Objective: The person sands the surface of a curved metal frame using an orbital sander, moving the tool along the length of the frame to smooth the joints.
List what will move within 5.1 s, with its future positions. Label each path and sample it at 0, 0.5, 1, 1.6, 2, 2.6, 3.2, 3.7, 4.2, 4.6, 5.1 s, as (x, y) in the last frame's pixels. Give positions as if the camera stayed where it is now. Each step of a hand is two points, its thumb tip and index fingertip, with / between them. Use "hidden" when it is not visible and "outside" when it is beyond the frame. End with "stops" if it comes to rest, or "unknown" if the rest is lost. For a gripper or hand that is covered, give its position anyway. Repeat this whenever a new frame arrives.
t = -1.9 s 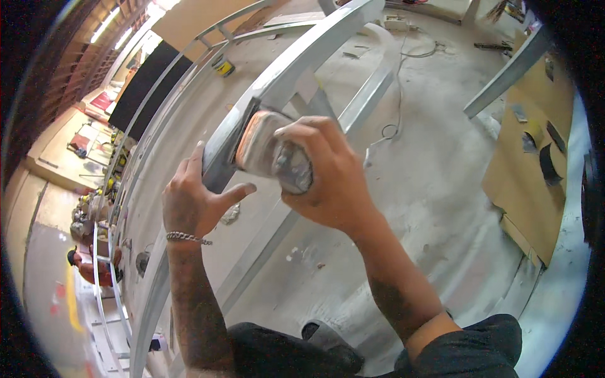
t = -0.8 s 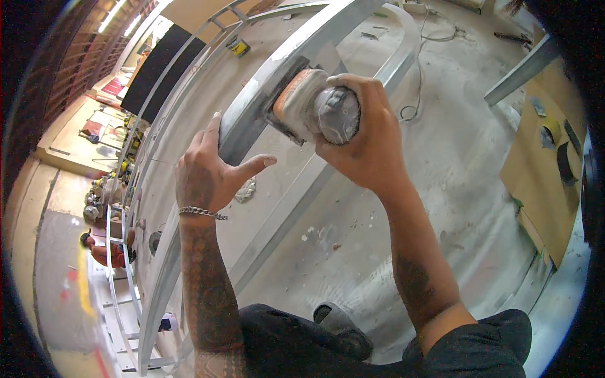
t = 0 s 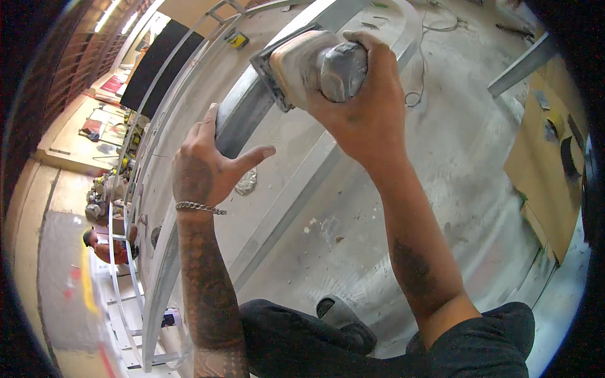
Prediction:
orange and gray orbital sander: (310, 68) (309, 53) (311, 50) (314, 50) (313, 52) (310, 71) (311, 68) (308, 63) (306, 50) (309, 48) (294, 55)
right hand: (314, 85)/(353, 35) (312, 64)/(360, 9) (314, 55)/(369, 11) (315, 60)/(373, 10) (309, 64)/(370, 14) (314, 80)/(365, 38) (317, 78)/(366, 33) (312, 74)/(363, 28) (315, 58)/(368, 9) (319, 58)/(371, 15) (300, 56)/(350, 8)

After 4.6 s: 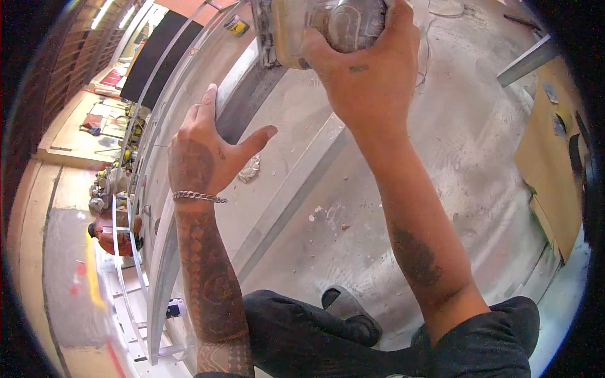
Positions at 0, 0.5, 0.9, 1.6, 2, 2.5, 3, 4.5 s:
orange and gray orbital sander: (315, 26) (299, 33) (301, 30) (345, 18) (337, 23) (339, 31) (326, 47) (317, 45)
right hand: (326, 37)/outside (305, 34)/outside (310, 38)/outside (351, 22)/outside (345, 31)/outside (346, 38)/(399, 4) (332, 57)/(385, 18) (321, 56)/(379, 13)

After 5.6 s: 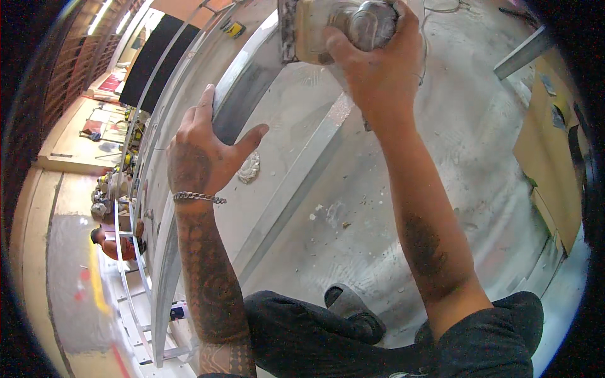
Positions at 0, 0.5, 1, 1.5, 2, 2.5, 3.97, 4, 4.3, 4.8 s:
orange and gray orbital sander: (333, 27) (336, 30) (335, 38) (322, 41) (301, 46) (317, 45) (292, 105) (290, 106) (296, 96) (310, 84)
left hand: (261, 128)/(208, 86) (262, 128)/(209, 92) (260, 129)/(209, 86) (256, 129)/(205, 87) (259, 130)/(209, 86) (260, 128)/(209, 88) (199, 101)/(195, 88) (201, 101)/(196, 89) (205, 100)/(196, 89) (214, 101)/(199, 90)
right hand: (344, 36)/(391, 2) (344, 40)/(392, 8) (335, 48)/(392, 14) (328, 55)/(383, 14) (299, 60)/(359, 5) (319, 55)/(370, 12) (304, 138)/(307, 90) (304, 139)/(306, 90) (307, 129)/(317, 74) (319, 118)/(331, 63)

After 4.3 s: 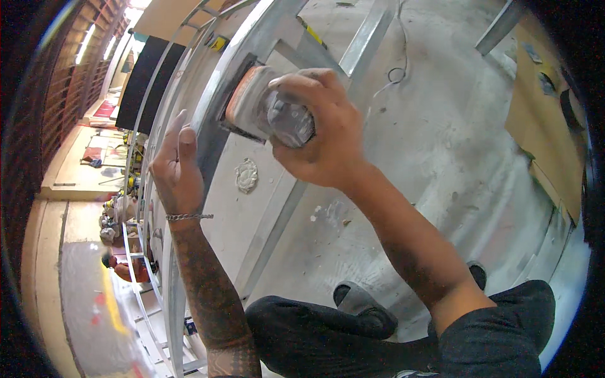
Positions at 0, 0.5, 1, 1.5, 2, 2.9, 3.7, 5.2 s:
orange and gray orbital sander: (267, 106) (279, 93) (282, 93) (281, 98) (279, 89) (273, 80) (276, 78) (259, 105)
left hand: (187, 122)/(180, 111) (195, 121)/(184, 112) (198, 120)/(185, 111) (201, 121)/(184, 113) (207, 119)/(187, 113) (212, 119)/(189, 111) (215, 118)/(191, 113) (198, 118)/(191, 116)
right hand: (284, 135)/(280, 82) (294, 123)/(294, 70) (298, 119)/(300, 67) (301, 119)/(301, 69) (299, 110)/(299, 59) (291, 103)/(289, 48) (295, 97)/(283, 43) (285, 128)/(266, 83)

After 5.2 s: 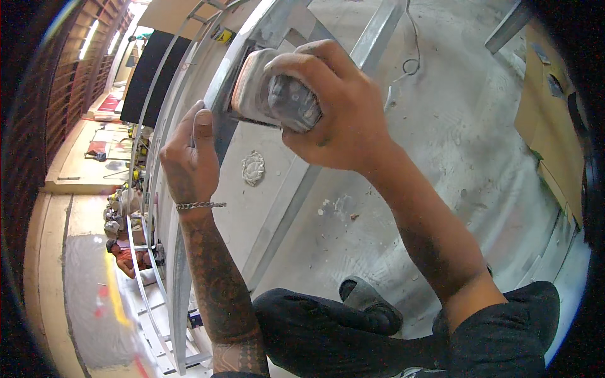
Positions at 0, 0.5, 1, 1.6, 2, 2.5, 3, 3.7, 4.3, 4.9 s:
orange and gray orbital sander: (270, 91) (269, 109) (287, 82) (267, 98) (285, 94) (300, 79) (276, 93) (291, 85) (279, 83) (305, 32)
left hand: (205, 106)/(197, 104) (191, 106)/(193, 107) (195, 105)/(196, 104) (191, 104)/(193, 109) (193, 106)/(193, 107) (196, 104)/(195, 106) (194, 104)/(193, 103) (197, 105)/(197, 106) (201, 106)/(194, 106) (205, 107)/(196, 105)
right hand: (297, 116)/(278, 67) (289, 140)/(267, 95) (307, 109)/(298, 57) (295, 123)/(267, 82) (308, 119)/(291, 75) (320, 103)/(315, 56) (297, 120)/(277, 76) (315, 109)/(305, 62) (301, 112)/(285, 61) (305, 47)/outside

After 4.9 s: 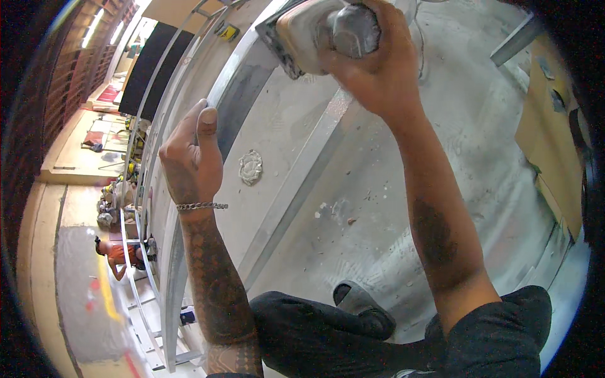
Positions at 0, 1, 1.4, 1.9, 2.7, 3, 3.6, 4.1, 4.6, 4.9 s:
orange and gray orbital sander: (320, 34) (298, 85) (291, 116) (304, 101) (313, 90) (315, 87) (310, 82) (291, 109) (288, 116) (306, 86)
left hand: (210, 104)/(199, 101) (199, 103)/(196, 102) (196, 103)/(196, 102) (199, 105)/(197, 102) (209, 104)/(201, 100) (211, 102)/(203, 100) (208, 104)/(205, 101) (184, 109)/(194, 102) (190, 108)/(194, 110) (198, 104)/(196, 106)
right hand: (319, 49)/outside (304, 110)/(334, 60) (293, 143)/(334, 96) (317, 117)/(344, 82) (331, 103)/(327, 82) (336, 99)/(331, 80) (328, 93)/(343, 72) (291, 131)/(335, 92) (291, 136)/(324, 101) (322, 97)/(335, 77)

